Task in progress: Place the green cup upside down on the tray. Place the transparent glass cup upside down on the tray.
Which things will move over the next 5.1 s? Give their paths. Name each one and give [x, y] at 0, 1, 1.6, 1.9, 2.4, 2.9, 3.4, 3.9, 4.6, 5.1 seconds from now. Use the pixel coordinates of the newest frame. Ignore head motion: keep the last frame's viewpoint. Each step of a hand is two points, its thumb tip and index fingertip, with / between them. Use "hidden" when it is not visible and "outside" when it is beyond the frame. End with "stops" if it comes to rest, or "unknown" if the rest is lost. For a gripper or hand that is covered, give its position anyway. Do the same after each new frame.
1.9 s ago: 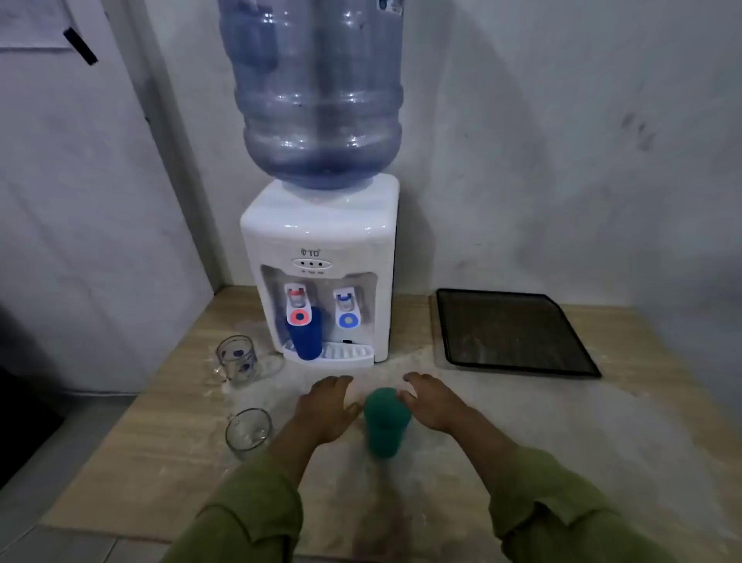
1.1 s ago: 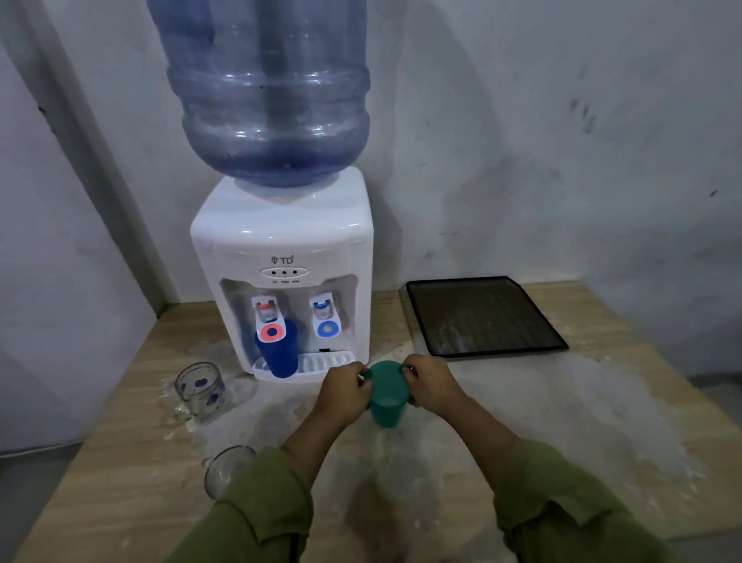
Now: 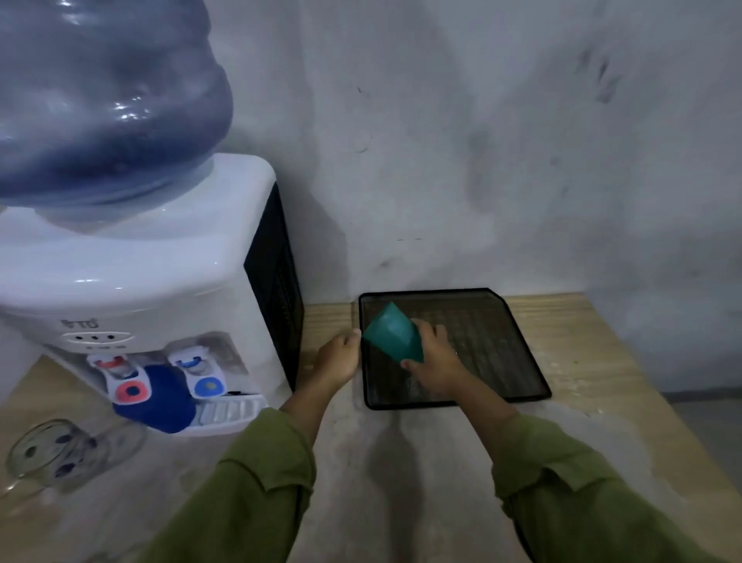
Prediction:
green plastic cup: [393, 334] [394, 318] stops
plain transparent glass cup: outside outside outside outside outside [234, 502] [346, 422] [395, 372] stops
left hand: [358, 328]/[357, 340] [362, 396]/[359, 376] [236, 494]/[235, 453] [133, 546]/[128, 502] outside/[88, 549] [225, 475]/[220, 462] [341, 457]/[341, 404] [404, 403]/[392, 357] [414, 398]/[391, 356] [343, 429]/[338, 405]
right hand: [403, 364]/[413, 321] [400, 324]/[399, 287] [329, 444]/[340, 402] [292, 540]/[307, 489] [295, 544]/[309, 477] [237, 549]/[256, 472] [350, 454]/[344, 395] [433, 389]/[438, 348] [440, 395]/[449, 385] [410, 405]/[417, 398]

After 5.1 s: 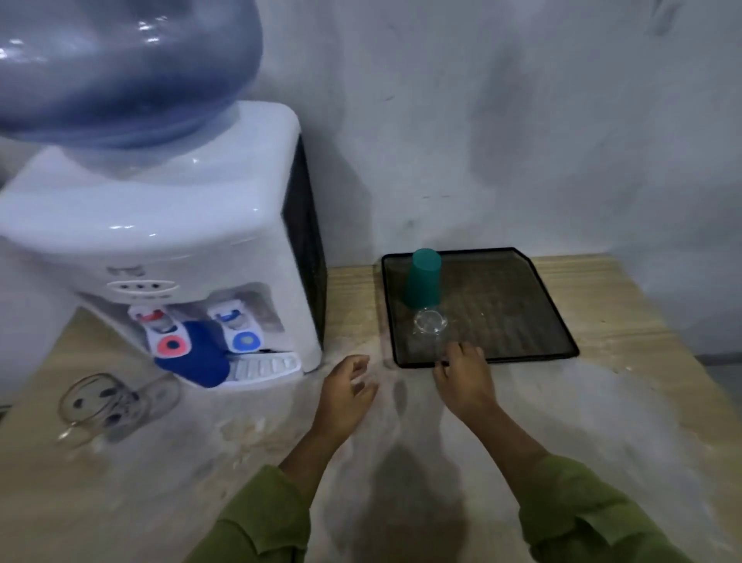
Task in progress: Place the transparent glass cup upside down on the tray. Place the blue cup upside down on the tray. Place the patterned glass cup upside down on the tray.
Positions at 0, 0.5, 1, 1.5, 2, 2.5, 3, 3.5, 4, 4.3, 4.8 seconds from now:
blue plastic cup: [197, 358] [197, 358] [198, 358] [224, 375] [353, 372] [477, 293] [479, 283] [474, 283] [478, 281] stops
left hand: [376, 383]/[369, 361] [219, 469]/[199, 421] [222, 473]/[203, 420] [222, 474]/[203, 420] [297, 451]/[282, 409] [400, 359]/[390, 333] [400, 346]/[391, 315] [401, 346]/[392, 314] [381, 371]/[375, 336] [300, 440]/[295, 410] [127, 471]/[88, 445]
right hand: [440, 361]/[446, 354] [261, 402]/[272, 379] [171, 388]/[205, 348] [206, 414]/[232, 374] [343, 413]/[367, 372] [473, 315]/[503, 291] [479, 284]/[504, 258] [476, 280]/[494, 245] [463, 297]/[484, 270] [402, 355]/[415, 329] [313, 467]/[331, 408]

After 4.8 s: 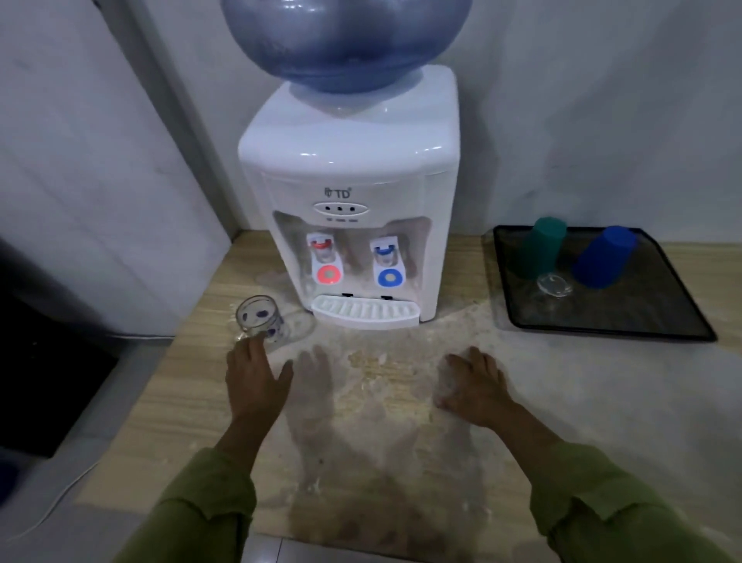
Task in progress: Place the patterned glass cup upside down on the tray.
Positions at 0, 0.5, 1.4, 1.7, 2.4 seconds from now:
glass mug with blue pattern: [261, 322] [262, 318] [445, 343] [532, 339] [625, 299]
left hand: [289, 370]/[261, 344] [282, 325]/[236, 305] [452, 348]/[422, 328] [538, 336]/[514, 323] [543, 340]/[518, 307]
right hand: [434, 399]/[448, 354] [437, 399]/[448, 352] [473, 348]/[471, 334] [566, 340]/[558, 326] [637, 310]/[626, 272]

